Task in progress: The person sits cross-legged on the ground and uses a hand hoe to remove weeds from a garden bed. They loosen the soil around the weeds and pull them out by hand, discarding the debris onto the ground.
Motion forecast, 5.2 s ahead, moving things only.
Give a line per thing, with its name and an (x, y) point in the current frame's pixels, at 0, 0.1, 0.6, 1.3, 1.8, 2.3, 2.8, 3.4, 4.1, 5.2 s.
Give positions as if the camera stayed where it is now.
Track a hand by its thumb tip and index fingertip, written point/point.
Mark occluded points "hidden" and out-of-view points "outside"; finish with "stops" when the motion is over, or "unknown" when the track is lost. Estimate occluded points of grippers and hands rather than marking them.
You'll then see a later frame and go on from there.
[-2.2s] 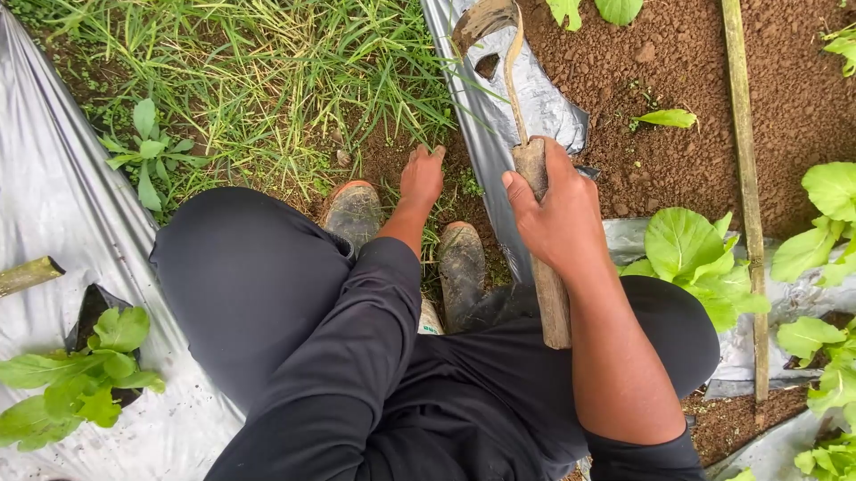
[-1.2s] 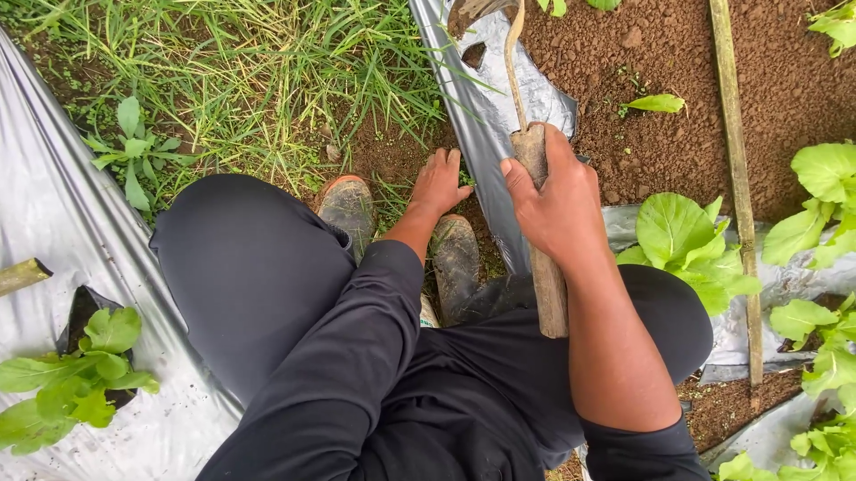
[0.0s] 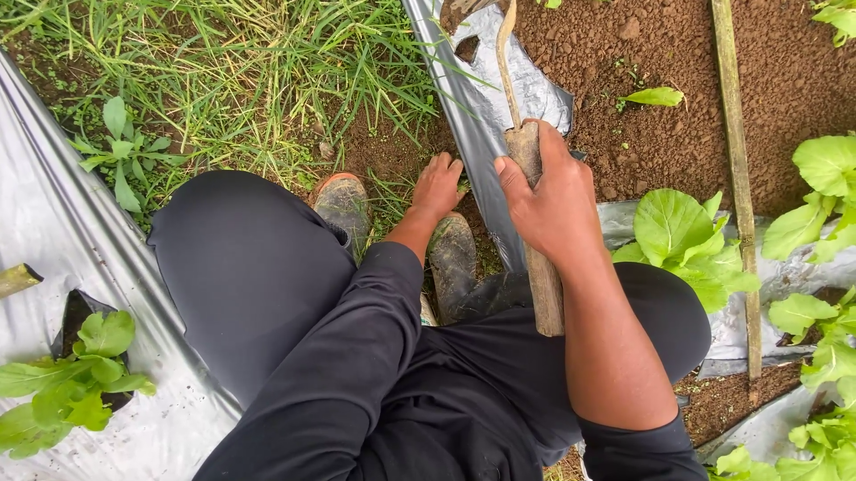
hand hoe with wooden handle: (523, 142) (522, 142) (525, 138) (522, 150) (530, 187) (491, 225) (446, 256) (445, 264) (442, 271) (466, 232)
clump of grassy weeds: hidden hidden hidden hidden (385, 226) (395, 218) (397, 230) (393, 233) (402, 231) (404, 238)
left hand: (461, 189)/(458, 164) (457, 183)/(459, 166) (446, 171)/(442, 152) (445, 183)/(435, 173) (421, 202)/(419, 210) (415, 268)/(397, 218) (417, 283)/(394, 245) (378, 228)/(376, 222) (396, 215)/(390, 212) (397, 220)/(395, 216)
right hand: (511, 163)/(538, 128) (510, 166)/(536, 130) (507, 157)/(532, 121) (503, 163)/(533, 128) (511, 198)/(515, 193) (479, 232)/(493, 206) (428, 260)/(446, 240) (425, 267)/(444, 257) (423, 270)/(442, 252) (448, 234)/(459, 225)

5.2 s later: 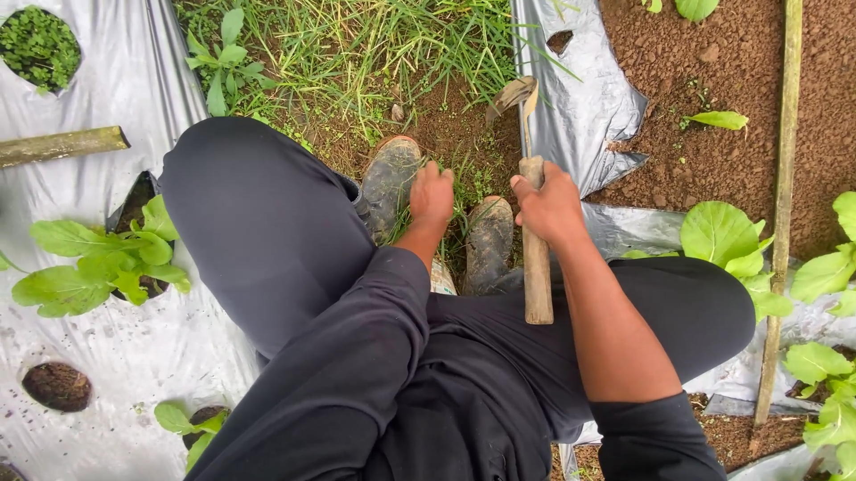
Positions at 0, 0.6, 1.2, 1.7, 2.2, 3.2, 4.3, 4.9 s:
hand hoe with wooden handle: (532, 184) (577, 142) (617, 122) (624, 37) outside (496, 2) outside (447, 8)
clump of grassy weeds: (448, 207) (427, 209) (448, 243) (413, 208) stops
left hand: (445, 190)/(443, 186) (453, 238)/(456, 239) (446, 223)/(451, 213) (513, 165)/(494, 147) (483, 153)/(486, 161) (376, 143)/(360, 136) (409, 159)/(404, 174) (376, 131)/(378, 124)
right hand: (517, 180)/(525, 179) (550, 148)/(560, 154) (578, 116)/(600, 133) (591, 60)/(621, 9) outside (474, 34)/outside (431, 27)/outside (431, 36)/outside

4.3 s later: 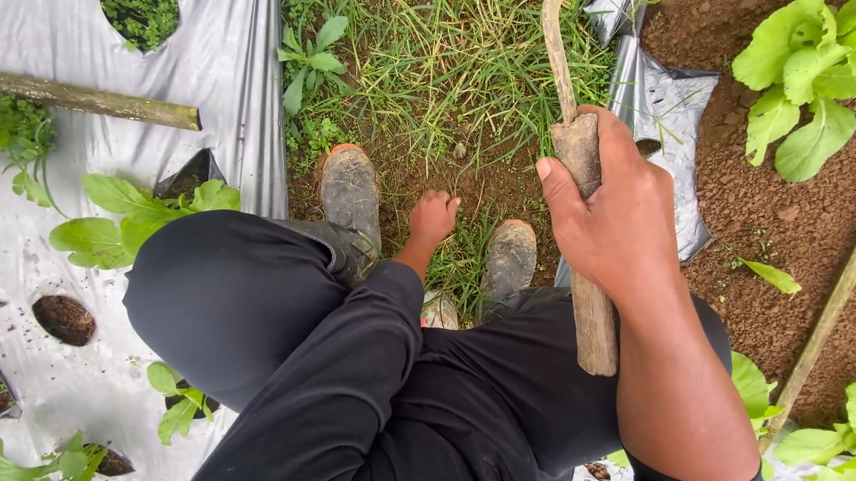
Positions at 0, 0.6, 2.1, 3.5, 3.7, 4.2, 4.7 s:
hand hoe with wooden handle: (576, 144) (566, 141) (491, 193) (471, 204) (468, 198) (461, 207) (466, 199)
left hand: (458, 199)/(448, 208) (434, 157)/(438, 150) (422, 152)/(438, 164) (414, 153)/(416, 160) (411, 159)/(410, 163) stops
right hand: (547, 166)/(581, 118) (541, 163)/(568, 120) (472, 189)/(500, 183) (454, 200)/(463, 201) (455, 196)/(463, 195) (448, 205)/(455, 206) (452, 200)/(460, 198)

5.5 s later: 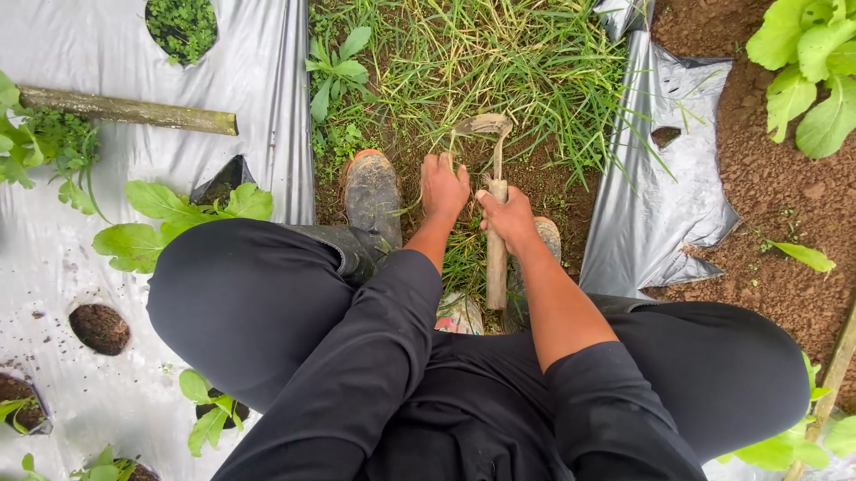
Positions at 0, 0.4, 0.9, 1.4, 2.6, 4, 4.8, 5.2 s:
hand hoe with wooden handle: (498, 200) (485, 201) (476, 196) (471, 180) (521, 180) outside (742, 111) (683, 164)
left hand: (459, 166)/(451, 162) (494, 180)/(487, 181) (480, 195)/(474, 206) (475, 191)/(466, 178) (535, 170)/(516, 141) (688, 177)/(677, 170) (567, 146)/(579, 133) (587, 129)/(566, 127)
right hand: (482, 192)/(489, 197) (476, 207)/(490, 201) (423, 328)/(427, 292) (432, 373)/(443, 375) (513, 214)/(547, 194) (834, 140)/outside (710, 128)/(743, 137) (655, 174)/(686, 181)

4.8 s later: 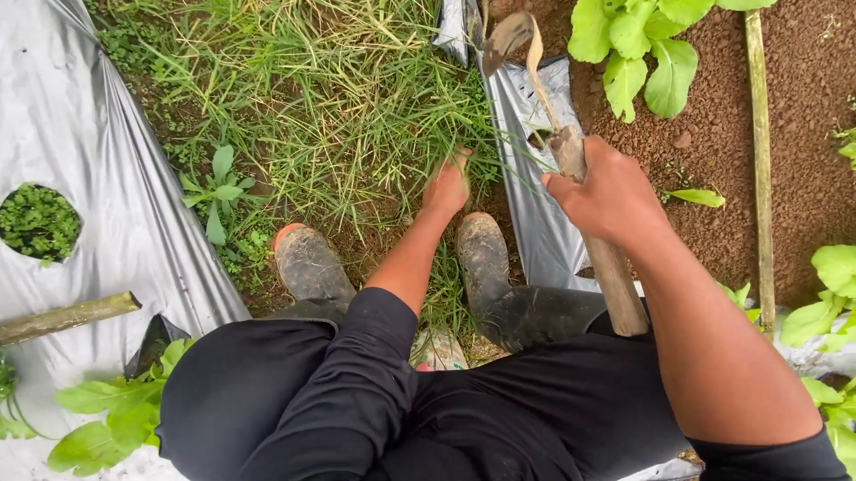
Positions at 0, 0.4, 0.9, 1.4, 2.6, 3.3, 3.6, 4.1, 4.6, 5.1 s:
hand hoe with wooden handle: (568, 154) (552, 190) (532, 191) (495, 215) (482, 222) (485, 218) (487, 217) (507, 226) (506, 227) (499, 231)
left hand: (462, 177)/(469, 159) (477, 147)/(459, 148) (464, 159)/(457, 162) (445, 185)/(437, 175) (444, 175)/(437, 176) (440, 174)/(436, 177) (431, 188)/(430, 189) (443, 212)/(438, 215) (451, 214)/(440, 199) (454, 184)/(450, 176)
right hand: (547, 181)/(581, 170) (530, 209)/(562, 199) (512, 211)/(540, 205) (483, 218)/(488, 224) (471, 232)/(483, 230) (473, 225)/(484, 225) (472, 223)/(482, 223) (491, 236)/(499, 236) (495, 237)/(499, 238) (487, 238)/(491, 241)

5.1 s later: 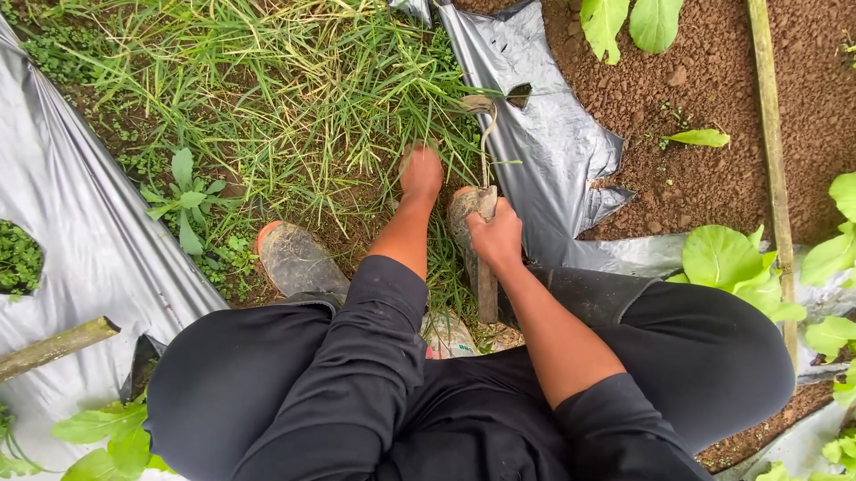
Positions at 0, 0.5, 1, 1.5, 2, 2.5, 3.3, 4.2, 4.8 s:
hand hoe with wooden handle: (487, 204) (485, 208) (490, 225) (485, 218) (482, 218) (479, 214) (494, 201) (486, 197) (495, 191)
left hand: (438, 160)/(433, 152) (432, 166)/(423, 159) (436, 155)/(432, 153) (430, 155)/(421, 151) (433, 161)/(421, 158) (430, 161)/(421, 161) (438, 145)/(429, 139) (435, 141)/(431, 152) (439, 172)/(435, 180)
right hand: (476, 213)/(480, 216) (473, 221)/(482, 221) (479, 232)/(490, 229) (477, 227)/(486, 225) (476, 226)/(487, 221) (466, 224)/(476, 224) (485, 210)/(495, 205) (474, 207)/(488, 202) (483, 201)/(492, 201)

